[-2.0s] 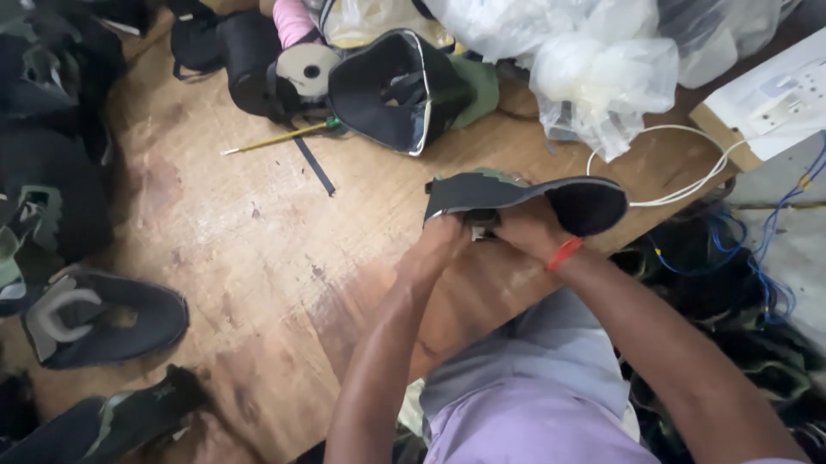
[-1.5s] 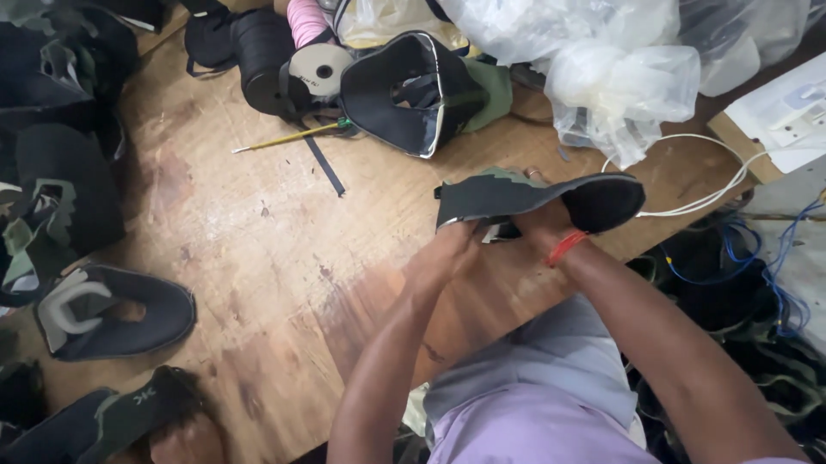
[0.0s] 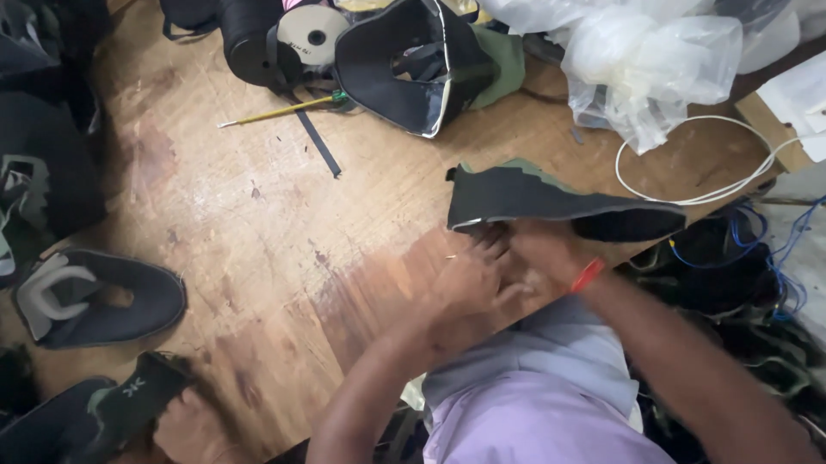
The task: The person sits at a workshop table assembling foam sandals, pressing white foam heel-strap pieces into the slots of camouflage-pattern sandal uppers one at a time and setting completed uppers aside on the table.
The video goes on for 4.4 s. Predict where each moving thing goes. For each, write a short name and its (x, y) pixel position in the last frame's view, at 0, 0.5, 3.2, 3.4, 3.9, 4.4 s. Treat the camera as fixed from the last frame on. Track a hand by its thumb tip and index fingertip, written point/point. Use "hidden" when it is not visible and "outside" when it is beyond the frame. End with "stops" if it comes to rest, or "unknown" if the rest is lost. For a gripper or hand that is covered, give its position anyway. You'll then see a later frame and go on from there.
black and green shoe upper with white-edged heel: (549, 206) (537, 222) (398, 68) stops
left hand: (528, 295)/(516, 249) (482, 244)/(488, 192) (518, 310)/(503, 298) (401, 180)/(395, 174) (319, 96)/(322, 90) (300, 104)/(295, 84)
right hand: (513, 226)/(501, 209) (485, 258)/(474, 232) (529, 234)/(532, 231) (530, 233)/(534, 230) (529, 237)/(534, 234) (534, 239)/(539, 237)

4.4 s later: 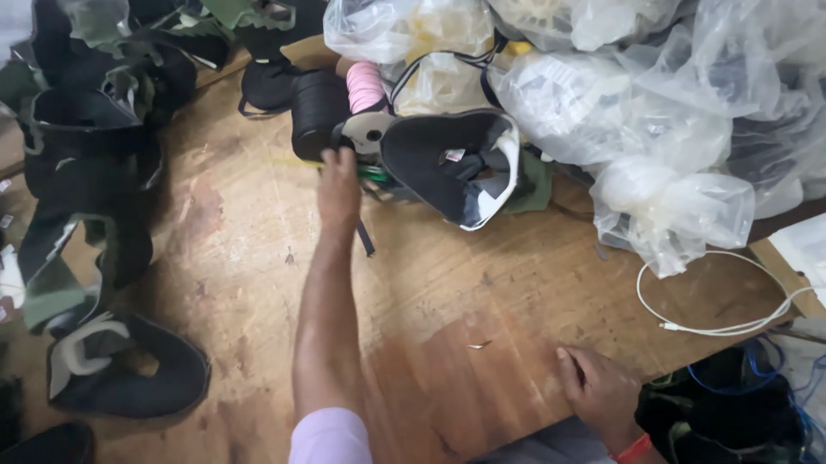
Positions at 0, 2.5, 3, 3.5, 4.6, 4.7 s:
black and green shoe upper with white-edged heel: (454, 168) (382, 320) stops
green-handled yellow screwdriver: (338, 166) outside (183, 45) hidden (351, 239) (333, 240)
black and green shoe upper with loose lining: hidden outside (188, 18) (243, 154) (285, 231) (285, 231)
left hand: (350, 177)/(351, 160) (123, 47)/(113, 23) (194, 68)/(194, 69) (215, 177)/(215, 184) (330, 293)/(329, 268) (331, 298)/(321, 275)

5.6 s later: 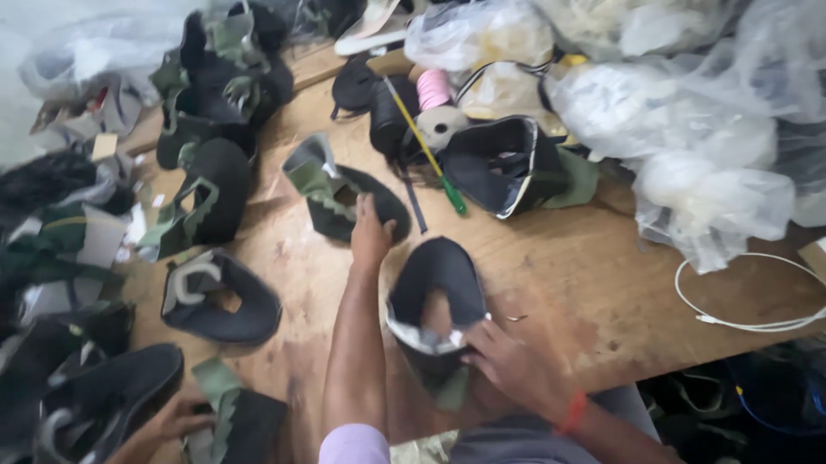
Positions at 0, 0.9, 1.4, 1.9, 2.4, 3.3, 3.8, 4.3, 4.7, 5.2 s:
black and green shoe upper with white-edged heel: (436, 316) (487, 97) stops
black and green shoe upper with loose lining: (343, 197) (409, 238) (605, 334) (590, 296) (555, 342) (513, 268) (556, 240) (562, 246) (571, 256) (560, 273)
left hand: (393, 222)/(369, 195) (431, 255)/(408, 242) (564, 350)/(578, 330) (579, 406)/(592, 398) (524, 256)/(509, 211) (543, 288)/(537, 264) (533, 266)/(534, 258) (550, 284)/(544, 275) (547, 285)/(554, 265) (562, 314)/(556, 287)
right hand: (467, 363)/(464, 342) (550, 165)/(556, 124) (640, 330)/(642, 288) (642, 303)/(641, 258) (603, 325)/(570, 296) (505, 296)/(503, 294) (573, 265)/(568, 262) (576, 259)/(576, 258) (582, 285)/(583, 274) (584, 296)/(587, 296)

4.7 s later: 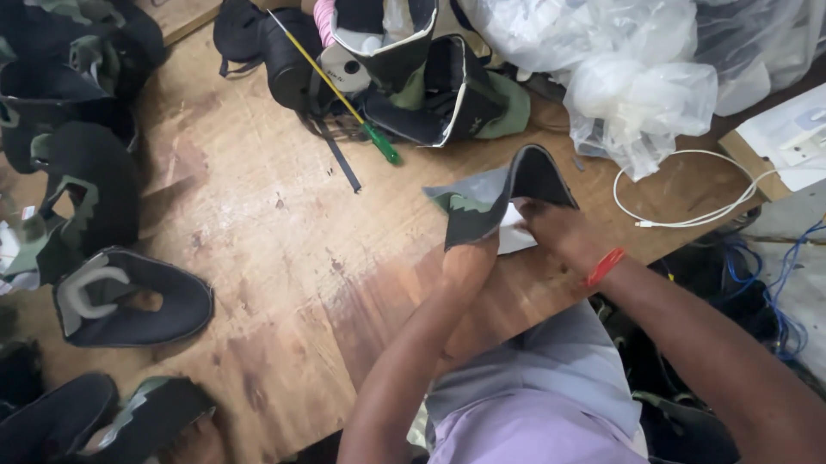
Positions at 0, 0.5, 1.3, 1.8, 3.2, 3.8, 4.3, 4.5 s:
black and green shoe upper with loose lining: (503, 196) (496, 215) (510, 193) (520, 196) (494, 178) (496, 192) (497, 201) (500, 193)
left hand: (486, 231)/(489, 209) (504, 256)/(495, 230) (519, 252)/(501, 224) (531, 235)/(521, 206) (489, 223)/(486, 199) (503, 233)/(498, 196) (503, 234)/(490, 206) (500, 208)/(497, 202)
right hand: (518, 223)/(518, 212) (522, 233)/(525, 233) (488, 203)/(490, 187) (506, 214)/(501, 211) (535, 246)/(511, 224) (522, 230)/(521, 230) (521, 234)/(515, 218) (524, 230)/(512, 209)

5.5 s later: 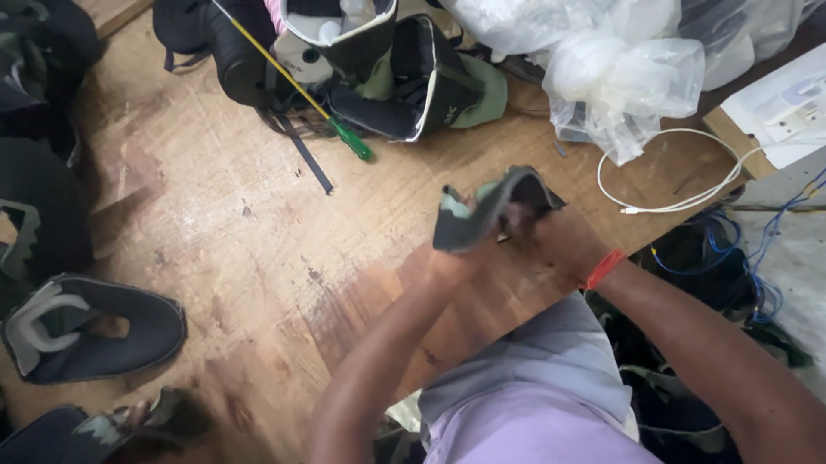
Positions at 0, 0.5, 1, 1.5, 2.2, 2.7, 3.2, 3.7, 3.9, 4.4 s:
black and green shoe upper with loose lining: (493, 209) (504, 230) (508, 205) (443, 199) (460, 192) (466, 185) (466, 187) (468, 189) (464, 187) (461, 192)
left hand: (492, 213)/(491, 200) (521, 263)/(527, 214) (505, 243)/(505, 217) (443, 224)/(447, 215) (469, 212)/(458, 199) (472, 196)/(453, 197) (465, 200)/(455, 202) (465, 213)/(459, 209) (469, 212)/(464, 196) (463, 199)/(456, 197)
right hand: (526, 238)/(523, 228) (529, 259)/(516, 230) (542, 233)/(530, 210) (480, 226)/(478, 203) (477, 192)/(482, 183) (477, 191)/(478, 179) (483, 202)/(489, 196) (483, 187)/(487, 188) (476, 195)/(489, 198) (485, 207)/(482, 198)

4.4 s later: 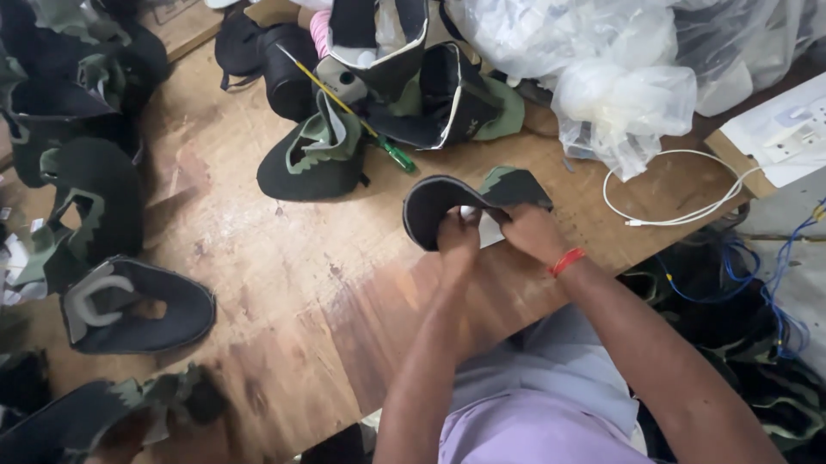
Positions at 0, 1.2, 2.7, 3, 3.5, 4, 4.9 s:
black and green shoe upper with loose lining: (474, 202) (471, 188) (476, 213) (469, 209) (465, 210) (471, 219) (464, 221)
left hand: (475, 210)/(469, 208) (478, 214)/(480, 197) (487, 222)/(486, 201) (478, 224)/(487, 203) (478, 218)/(480, 198) (470, 233)/(473, 205) (466, 241)/(462, 215)
right hand: (495, 216)/(493, 209) (499, 240)/(500, 235) (510, 217)/(499, 199) (498, 240)/(500, 227) (510, 242)/(506, 233) (498, 256)/(498, 233) (485, 279)/(482, 230)

